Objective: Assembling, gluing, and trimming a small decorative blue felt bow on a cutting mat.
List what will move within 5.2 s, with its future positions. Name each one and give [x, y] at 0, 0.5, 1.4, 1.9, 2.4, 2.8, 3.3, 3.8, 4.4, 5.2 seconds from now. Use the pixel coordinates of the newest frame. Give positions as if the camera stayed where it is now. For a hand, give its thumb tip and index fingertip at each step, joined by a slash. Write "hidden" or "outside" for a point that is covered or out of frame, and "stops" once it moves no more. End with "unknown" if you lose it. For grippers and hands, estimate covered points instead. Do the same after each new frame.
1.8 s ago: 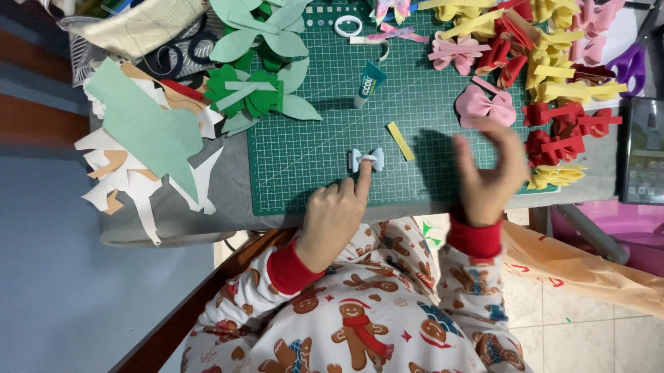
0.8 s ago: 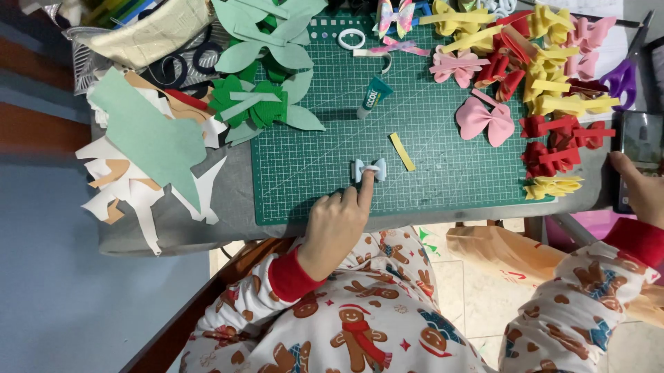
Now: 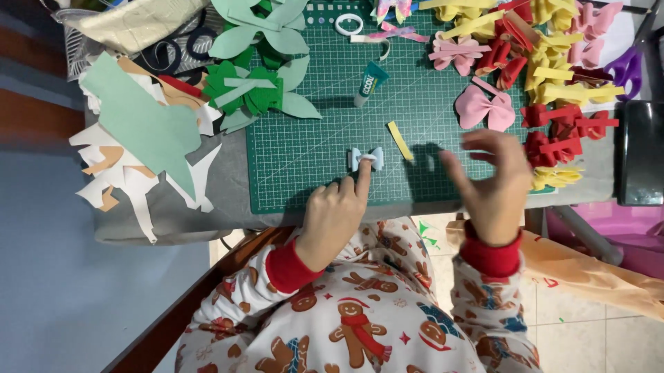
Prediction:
yellow felt strip: [399, 141] [396, 144] [401, 160] [363, 182] [349, 132] [340, 96] [379, 157] [387, 168] [395, 177] [396, 176]
teal glue tube: [370, 81] [370, 81] [370, 81] [370, 81] [370, 81] [451, 64] [476, 110] [486, 130] [472, 122] [494, 160]
left hand: [347, 189]/[363, 157] [347, 188]/[360, 155] [359, 185]/[363, 173] [359, 182]/[369, 176] [361, 103]/[350, 82] [362, 99]/[350, 77] [381, 149]/[382, 143] [388, 161]/[392, 150] [395, 166]/[396, 157] [397, 168]/[398, 161]
right hand: [449, 152]/[475, 138] [403, 154]/[413, 138] [406, 170]/[415, 164] [370, 210]/[365, 198] [368, 79]/[382, 58] [488, 61]/[484, 55] [505, 108]/[486, 105] [526, 131]/[511, 119] [501, 123]/[502, 97] [520, 165]/[520, 159]

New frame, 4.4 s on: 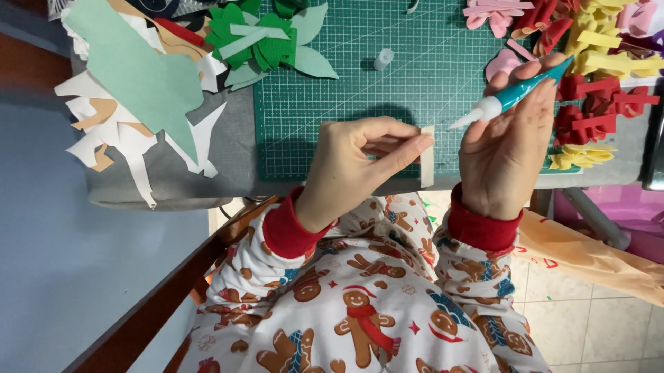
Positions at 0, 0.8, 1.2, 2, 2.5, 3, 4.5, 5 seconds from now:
yellow felt strip: [427, 156] [430, 156] [431, 156] [429, 156] [428, 156] [428, 156] [404, 132] [444, 124]
teal glue tube: [514, 94] [538, 141] [532, 149] [527, 155] [535, 153] [521, 162] [404, 33] [404, 33]
left hand: [424, 142]/[424, 132] [426, 145]/[428, 137] [428, 145]/[428, 136] [425, 146]/[428, 137] [424, 147]/[426, 136] [419, 149]/[425, 135] [395, 133]/[396, 122] [386, 143]/[382, 92]
right hand: [547, 97]/[552, 65] [570, 149]/[565, 141] [561, 159]/[562, 144] [544, 173]/[563, 149] [562, 164]/[576, 146] [532, 178]/[562, 157] [433, 118]/[423, 111] [445, 131]/[458, 121]

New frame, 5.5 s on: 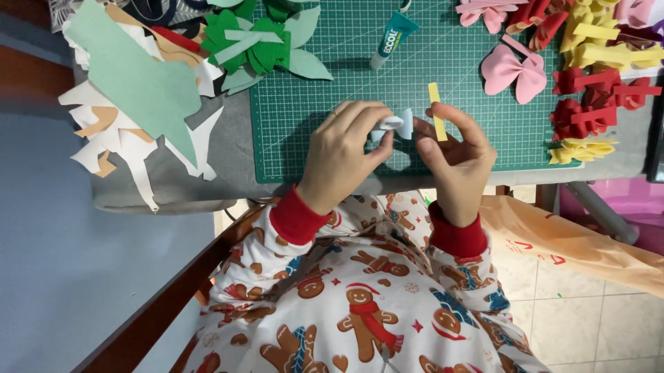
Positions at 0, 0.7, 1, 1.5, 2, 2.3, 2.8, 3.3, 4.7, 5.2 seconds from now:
light blue felt bow: [394, 124] [416, 124] [399, 127] [388, 128] [406, 133] [410, 131] [413, 128] [416, 129] [419, 136] [430, 135]
yellow felt strip: [437, 112] [445, 109] [433, 116] [450, 120] [448, 152] [438, 151] [440, 149] [444, 151] [443, 146] [427, 131]
left hand: [388, 133]/[385, 116] [398, 164]/[401, 126] [388, 142]/[390, 122] [386, 140]/[395, 121] [390, 145]/[402, 124] [395, 145]/[405, 126] [393, 137]/[405, 119] [400, 146]/[410, 124] [407, 148]/[411, 128] [411, 148]/[413, 131]
right hand: [423, 140]/[436, 112] [424, 127]/[444, 107] [408, 135]/[430, 114] [453, 137]/[460, 133] [439, 150]/[457, 150] [425, 147]/[453, 141] [423, 143]/[451, 139] [425, 142]/[451, 142] [427, 142]/[452, 132] [430, 143]/[440, 133]

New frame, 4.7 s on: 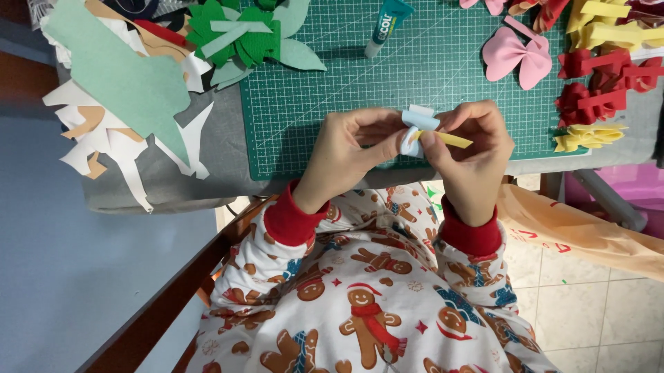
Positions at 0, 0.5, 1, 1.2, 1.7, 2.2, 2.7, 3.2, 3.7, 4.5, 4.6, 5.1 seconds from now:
light blue felt bow: [417, 130] [425, 130] [426, 132] [429, 141] [421, 137] [431, 131] [445, 135] [448, 140] [444, 124] [434, 124] [433, 122] [430, 121]
yellow felt strip: [444, 138] [427, 122] [409, 105] [405, 114] [392, 123] [396, 135] [414, 149] [426, 159] [431, 148] [438, 132] [436, 138] [426, 141]
left hand: [405, 141]/[410, 119] [410, 141]/[412, 123] [409, 138]/[407, 120] [409, 143]/[410, 127] [405, 142]/[411, 120] [412, 141]/[411, 123] [423, 148]/[421, 135] [424, 158]/[427, 145] [432, 179]/[432, 136] [417, 168]/[425, 136] [416, 165]/[423, 133] [421, 146]/[415, 129]
right hand: [427, 134]/[453, 122] [430, 135]/[441, 125] [429, 140]/[435, 130] [428, 146]/[433, 135] [424, 147]/[428, 136] [428, 139]/[440, 124] [437, 140]/[459, 115] [437, 142]/[468, 119] [437, 149]/[468, 118] [433, 139]/[453, 111] [441, 138]/[456, 110] [433, 133]/[450, 110]

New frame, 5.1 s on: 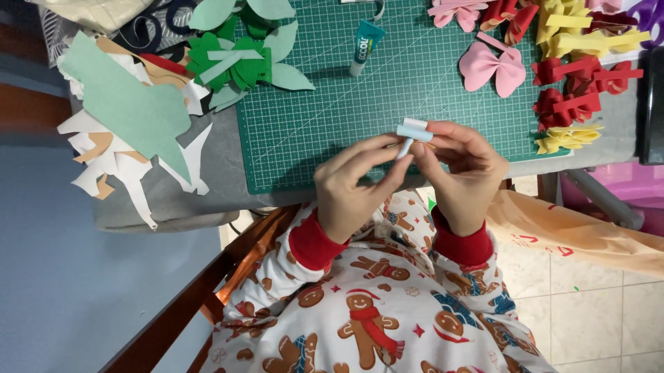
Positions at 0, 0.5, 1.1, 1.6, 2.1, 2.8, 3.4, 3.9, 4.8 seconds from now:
light blue felt bow: [413, 135] [396, 152] [393, 169] [390, 157] [409, 152] [407, 149] [401, 155] [400, 142] [410, 143]
yellow felt strip: [412, 153] [405, 156] [408, 174] [406, 161] [425, 153] [427, 151] [423, 153] [418, 142] [436, 155]
purple-handled scissors: [645, 21] [645, 21] [645, 21] hidden hidden [507, 131] [498, 115] [452, 229] [427, 186]
left hand: [405, 158]/[398, 143] [391, 164]/[401, 143] [389, 181]/[399, 163] [390, 168]/[395, 151] [408, 163]/[413, 149] [406, 160]/[408, 151] [402, 169]/[409, 149] [397, 154]/[405, 146] [410, 161]/[419, 150]
right hand: [418, 146]/[432, 124] [413, 159]/[446, 153] [439, 159]/[462, 140] unknown

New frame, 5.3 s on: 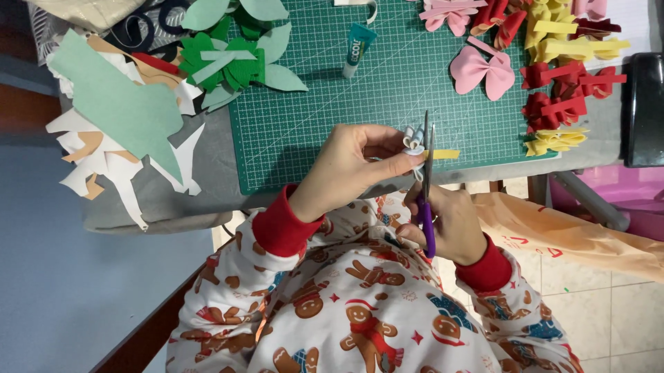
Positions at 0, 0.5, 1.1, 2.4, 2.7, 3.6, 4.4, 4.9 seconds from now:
light blue felt bow: [414, 144] [414, 142] [396, 145] [363, 171] [372, 175] [380, 172] [387, 182] [382, 177]
yellow felt strip: [440, 154] [440, 150] [403, 152] [371, 175] [378, 182] hidden [394, 189] [389, 183]
purple-handled scissors: [426, 186] [427, 186] [445, 172] [460, 115] stops
left hand: [415, 162]/[420, 152] [413, 160]/[419, 150] [394, 158]/[402, 144] [366, 183]/[371, 164] [371, 184]/[375, 169] [383, 188]/[383, 170] [383, 188]/[387, 175] [385, 192]/[387, 177]
right hand: [395, 232]/[413, 206] [395, 229]/[417, 213] [412, 210]/[437, 197] [386, 172]/[384, 161] [392, 180]/[396, 168] [399, 183]/[409, 173] [406, 192]/[415, 181] [406, 184]/[409, 173]

